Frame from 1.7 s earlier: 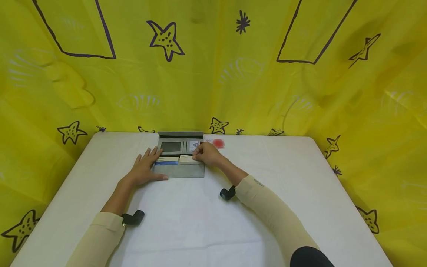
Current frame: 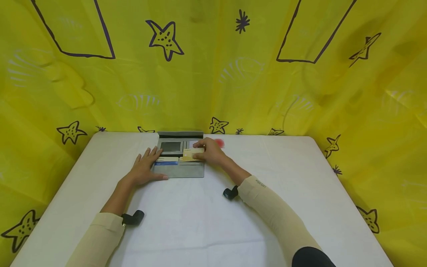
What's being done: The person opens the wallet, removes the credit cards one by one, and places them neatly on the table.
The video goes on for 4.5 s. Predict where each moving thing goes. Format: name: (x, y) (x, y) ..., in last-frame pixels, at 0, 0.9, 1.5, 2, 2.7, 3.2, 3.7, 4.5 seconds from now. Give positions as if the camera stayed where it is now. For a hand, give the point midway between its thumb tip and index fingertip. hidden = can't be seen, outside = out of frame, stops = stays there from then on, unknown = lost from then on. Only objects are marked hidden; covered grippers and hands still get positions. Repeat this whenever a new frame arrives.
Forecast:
gold credit card: (193, 155) (195, 153) (199, 149) (206, 145) (212, 143) (215, 143) (220, 142) (226, 141)
right hand: (196, 152) (198, 153) (203, 148) (209, 144) (215, 142) (219, 142) (223, 141) (229, 141)

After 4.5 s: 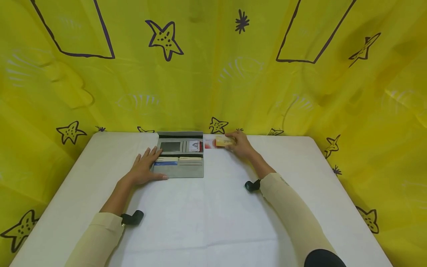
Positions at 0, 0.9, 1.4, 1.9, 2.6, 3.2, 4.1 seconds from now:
gold credit card: (225, 141) (231, 141) (234, 142) stops
right hand: (229, 141) (235, 141) (238, 142) stops

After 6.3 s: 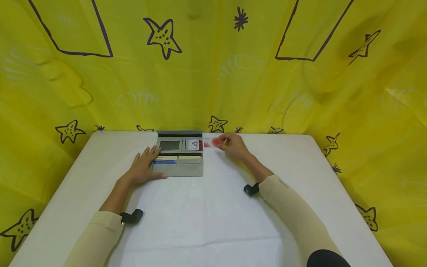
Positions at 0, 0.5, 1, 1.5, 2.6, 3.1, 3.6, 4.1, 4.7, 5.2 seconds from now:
right hand: (221, 143) (210, 149) (203, 155) (199, 157) (195, 158) (196, 158) (196, 154) (197, 151) (198, 146) (195, 152)

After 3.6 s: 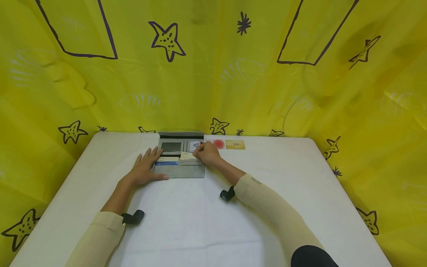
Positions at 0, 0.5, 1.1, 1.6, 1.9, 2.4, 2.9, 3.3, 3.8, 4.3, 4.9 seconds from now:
gold credit card: (190, 157) (191, 155) (192, 152) (192, 152) (192, 151) (196, 152) (200, 153) (206, 152) (213, 150) (221, 148) (231, 147)
right hand: (198, 155) (198, 152) (200, 148) (196, 153) (197, 152) (200, 152) (205, 153) (210, 152) (218, 150) (227, 149) (236, 147)

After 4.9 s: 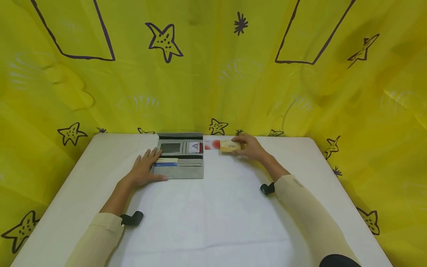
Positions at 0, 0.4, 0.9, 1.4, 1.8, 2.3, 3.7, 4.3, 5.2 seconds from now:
gold credit card: (230, 147) (234, 147) (240, 145) (244, 145) (249, 144) (253, 144) stops
right hand: (236, 147) (241, 146) (247, 143) (250, 143) (256, 143) (261, 144) stops

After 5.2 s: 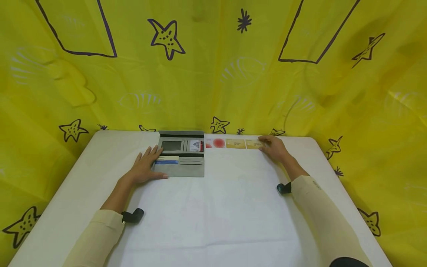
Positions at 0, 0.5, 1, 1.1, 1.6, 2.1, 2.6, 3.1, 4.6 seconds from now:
right hand: (263, 143) (263, 143) (263, 144) (263, 144) (263, 144) (263, 141) (252, 143) (240, 147) (195, 160)

